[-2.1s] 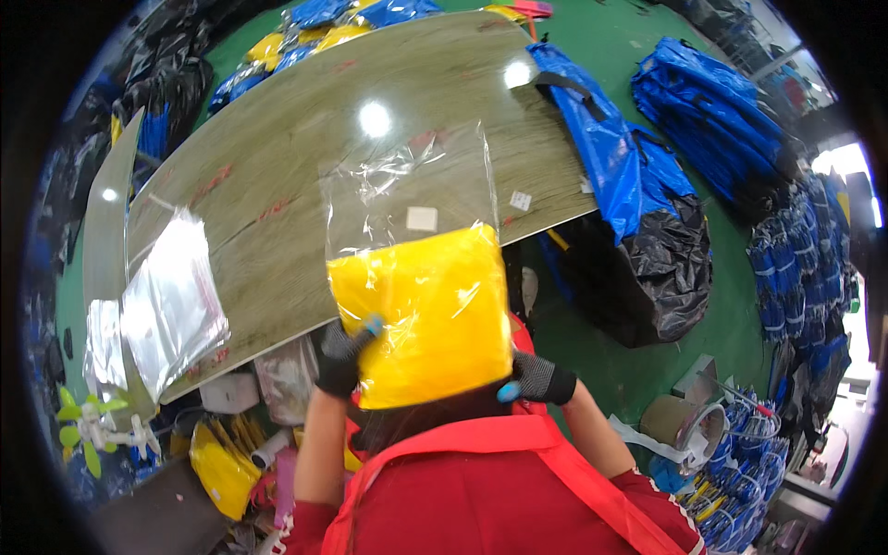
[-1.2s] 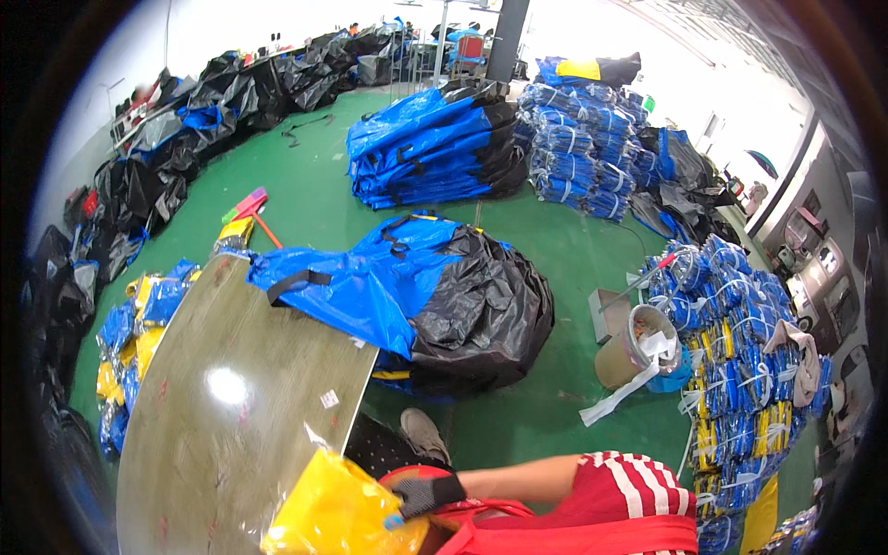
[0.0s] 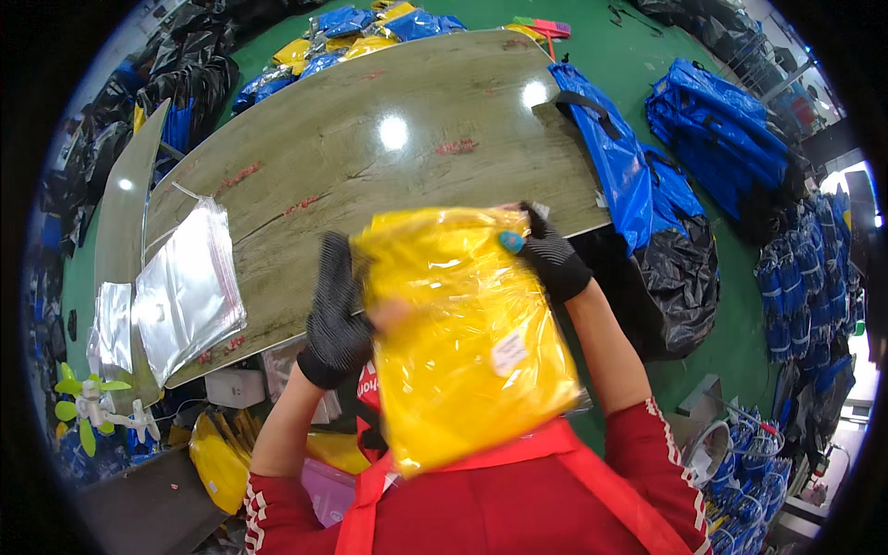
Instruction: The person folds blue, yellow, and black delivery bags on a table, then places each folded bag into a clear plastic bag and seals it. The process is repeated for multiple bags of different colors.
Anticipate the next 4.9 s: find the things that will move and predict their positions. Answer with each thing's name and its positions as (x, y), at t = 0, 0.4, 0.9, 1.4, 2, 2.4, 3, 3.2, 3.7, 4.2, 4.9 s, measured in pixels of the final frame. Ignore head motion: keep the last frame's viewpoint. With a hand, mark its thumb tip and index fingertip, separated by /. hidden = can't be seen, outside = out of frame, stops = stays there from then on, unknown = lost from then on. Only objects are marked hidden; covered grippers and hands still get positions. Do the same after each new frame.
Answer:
folded yellow and black delivery bag: (465, 333) (421, 271) (414, 308) (415, 305) (406, 293) (420, 304) (430, 304) (428, 309) (421, 310) (504, 215) (435, 295)
clear plastic bag: (468, 340) (424, 310) (415, 326) (420, 330) (408, 311) (420, 304) (429, 304) (426, 309) (419, 289) (510, 183) (427, 270)
left hand: (386, 288)/(361, 233) (394, 292)/(372, 246) (415, 292)/(415, 259) (420, 294)/(410, 252) (335, 275)/(333, 258) (335, 255)/(333, 266) (398, 299)/(399, 281) (397, 304)/(397, 283) (382, 240)/(378, 234) (372, 69)/(366, 65) (351, 221)/(362, 221)
right hand: (508, 240)/(496, 218) (472, 286)/(499, 170) (456, 289)/(462, 246) (461, 282)/(460, 223) (486, 252)/(478, 242) (487, 204)/(485, 210) (478, 242)/(485, 225) (478, 242)/(483, 226) (464, 216)/(468, 204) (496, 65)/(481, 60) (476, 194)/(480, 185)

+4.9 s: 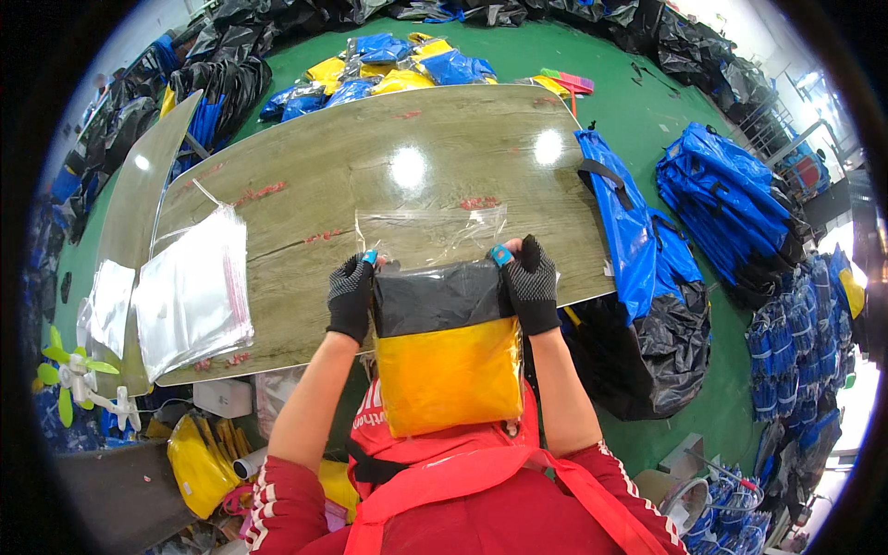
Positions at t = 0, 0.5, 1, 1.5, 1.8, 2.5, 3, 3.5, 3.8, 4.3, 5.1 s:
folded yellow and black delivery bag: (447, 347) (448, 347) (448, 339) (451, 338) (453, 338) (478, 357) (530, 99) hidden hidden hidden hidden
clear plastic bag: (443, 322) (446, 322) (448, 311) (451, 313) (453, 317) (479, 348) (528, 95) hidden hidden hidden hidden
blue and black delivery bag: (638, 277) (638, 277) (638, 277) (638, 277) (638, 277) (638, 277) (673, 252) (501, 275) (444, 282) (385, 262) (397, 256)
thin adhesive backing strip: hidden hidden (424, 205) (472, 183) (452, 201) (424, 206) (424, 206) hidden hidden hidden hidden
left hand: (371, 261)/(380, 262) (380, 233)/(390, 228) (378, 228)/(396, 228) (374, 240)/(390, 240) (349, 223)/(366, 231) (404, 292)/(382, 252) (347, 163)/(346, 138) (279, 204)/(290, 187) (255, 234)/(276, 236) (219, 235)/(205, 237) (508, 442)/(508, 438)
right hand: (495, 253)/(499, 245) (402, 225)/(392, 217) (438, 171)/(427, 161) (486, 141)/(488, 133) (532, 204)/(526, 210) (478, 298)/(471, 255) (616, 229)/(618, 217) (488, 394)/(476, 369) (604, 274)/(615, 291) (676, 274)/(677, 264) (502, 135)/(507, 128)

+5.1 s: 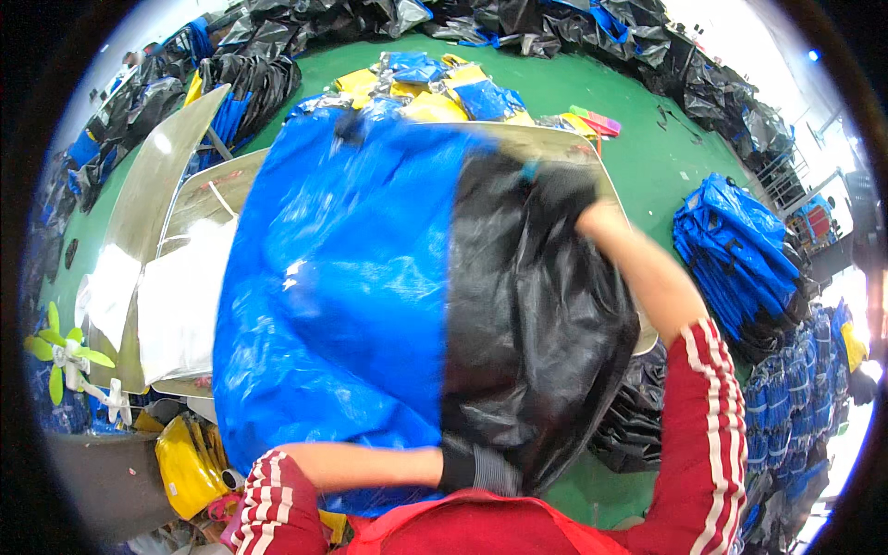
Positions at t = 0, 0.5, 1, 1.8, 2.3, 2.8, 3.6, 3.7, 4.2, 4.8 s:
blue and black delivery bag: (416, 305) (451, 302) (447, 322) (485, 314) (431, 355) (449, 346) (453, 316) (458, 312) (502, 278) (468, 287)
left hand: (505, 494)/(505, 489) (491, 328)/(492, 270) (250, 226)/(226, 215) (252, 206)/(241, 162) (209, 445)/(201, 425) (214, 443)/(218, 421) (478, 340)/(474, 318) (467, 353)/(465, 339) (262, 121)/(219, 121) (507, 353)/(510, 301)
right hand: (537, 189)/(542, 180) (564, 146)/(575, 121) (618, 270)/(623, 263) (640, 305)/(657, 306) (627, 302)/(621, 310) (650, 323)/(666, 296) (562, 231)/(568, 229) (605, 196)/(608, 194) (689, 208)/(695, 194) (633, 167)/(637, 155)

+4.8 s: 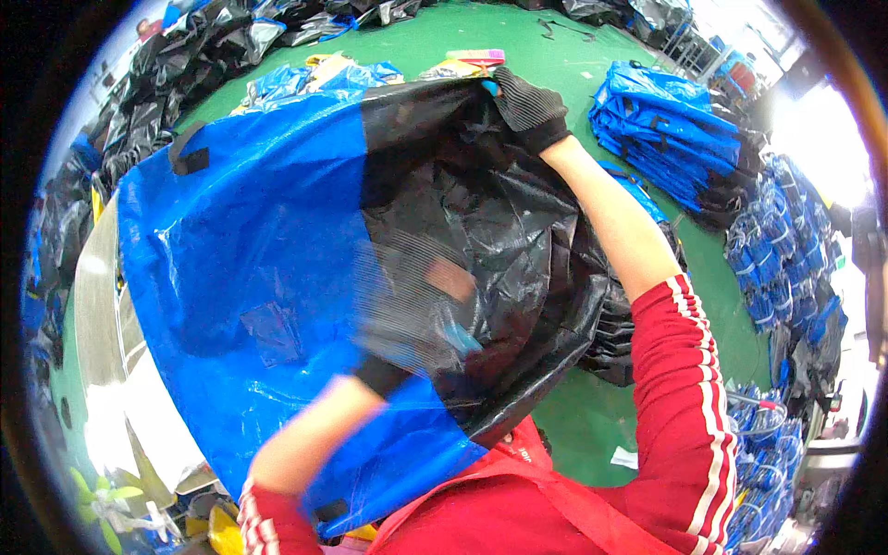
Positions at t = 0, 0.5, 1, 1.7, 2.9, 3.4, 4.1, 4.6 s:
blue and black delivery bag: (361, 284) (365, 288) (387, 297) (397, 294) (379, 311) (389, 267) (388, 298) (387, 322)
left hand: (432, 329)/(413, 277) (537, 424)/(539, 391) (232, 409)/(239, 409) (225, 443)/(229, 434) (207, 341)/(192, 339) (246, 245)/(211, 236) (149, 257)/(133, 239) (279, 296)/(264, 262)
right hand: (498, 86)/(497, 72) (454, 140)/(460, 113) (511, 196)/(518, 166) (513, 184)/(513, 148) (512, 228)/(511, 202) (460, 172)/(462, 163) (480, 265)/(455, 247) (486, 244)/(474, 210)

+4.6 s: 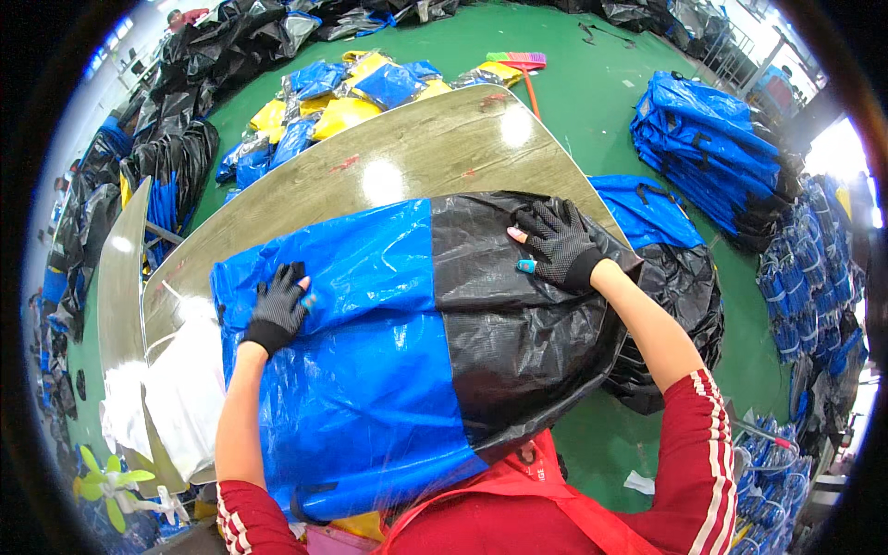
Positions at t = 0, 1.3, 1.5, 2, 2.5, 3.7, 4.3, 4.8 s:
blue and black delivery bag: (416, 340) (424, 309) (422, 311) (428, 305) (435, 304) (441, 340) (434, 349) (443, 330)
left hand: (306, 304)/(293, 269) (512, 311)/(522, 278) (333, 388)/(348, 362) (262, 409)/(255, 402) (293, 355)/(285, 328) (329, 449)/(332, 403) (276, 435)/(246, 429) (475, 347)/(455, 301)
right hand: (524, 267)/(514, 230) (533, 271)/(526, 259) (535, 265)/(537, 257) (557, 266)/(569, 250) (553, 264)/(581, 246) (487, 249)/(497, 239) (503, 248)/(516, 242) (564, 238)/(566, 209)

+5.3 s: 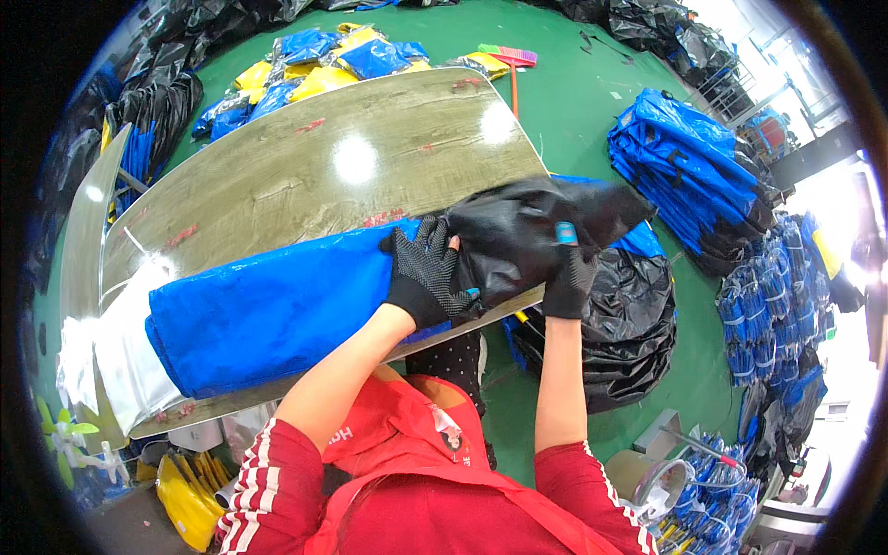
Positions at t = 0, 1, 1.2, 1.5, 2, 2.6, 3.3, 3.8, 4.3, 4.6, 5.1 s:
blue and black delivery bag: (388, 284) (325, 321) (302, 333) (379, 281) (399, 292) (396, 301) (340, 307) (336, 324) (348, 355) (366, 353) (350, 356)
left hand: (471, 282)/(456, 233) (244, 424)/(245, 418) (212, 425)/(210, 403) (424, 313)/(410, 264) (428, 324)/(452, 290) (428, 240)/(439, 206) (271, 279)/(286, 240) (192, 291)/(179, 269) (328, 334)/(315, 294) (164, 310)/(157, 302) (246, 318)/(253, 306)
right hand: (561, 242)/(563, 228) (296, 333)/(284, 293) (311, 348)/(291, 318) (338, 353)/(335, 317) (353, 381)/(353, 348) (425, 312)/(443, 255) (434, 332)/(409, 289) (387, 337)/(382, 309) (383, 341)/(387, 329) (394, 336)/(397, 319) (376, 340)/(385, 323)

